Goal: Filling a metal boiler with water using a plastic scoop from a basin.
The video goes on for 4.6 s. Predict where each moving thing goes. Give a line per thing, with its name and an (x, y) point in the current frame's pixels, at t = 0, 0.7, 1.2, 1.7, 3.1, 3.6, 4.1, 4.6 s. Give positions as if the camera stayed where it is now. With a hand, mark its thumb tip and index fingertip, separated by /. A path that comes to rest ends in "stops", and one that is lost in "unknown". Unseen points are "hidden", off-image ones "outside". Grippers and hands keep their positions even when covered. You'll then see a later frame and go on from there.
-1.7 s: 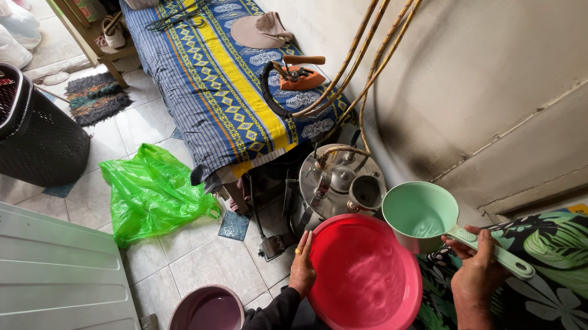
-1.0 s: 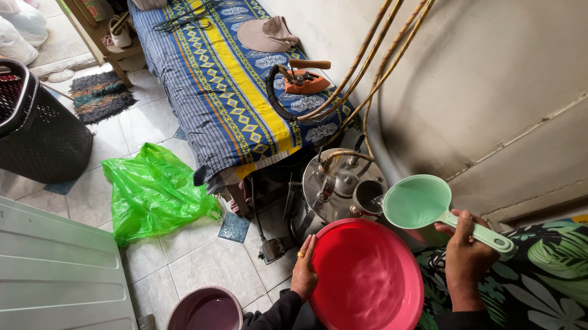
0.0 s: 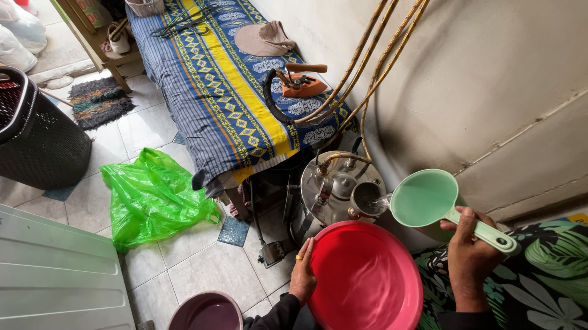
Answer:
mint green plastic scoop: (427, 201) (429, 198) (430, 198) (427, 195) (420, 210) (378, 266) (355, 258) (370, 266)
right hand: (469, 209)/(460, 209) (469, 206)/(460, 206) (469, 205)/(460, 205) (461, 203)/(455, 203) (472, 228)/(462, 227) (370, 292)/(369, 283) (354, 291)/(353, 284) (414, 276)/(408, 274)

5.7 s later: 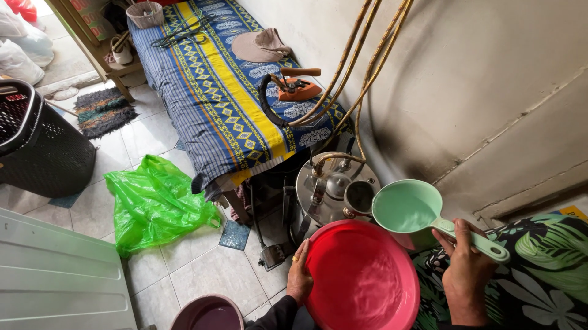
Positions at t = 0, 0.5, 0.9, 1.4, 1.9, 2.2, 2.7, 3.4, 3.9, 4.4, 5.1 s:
mint green plastic scoop: (410, 211) (408, 208) (410, 209) (409, 208) (410, 207) (408, 207) (405, 206) (403, 206) (401, 207) (391, 236) (369, 270)
right hand: (461, 221)/(456, 225) (452, 213)/(449, 216) (453, 213)/(450, 216) (450, 212)/(450, 215) (449, 211)/(449, 213) (447, 211)/(447, 213) (442, 209)/(442, 211) (439, 209)/(440, 211) (445, 217)/(442, 221) (449, 261)/(441, 260) (422, 285)/(412, 285)

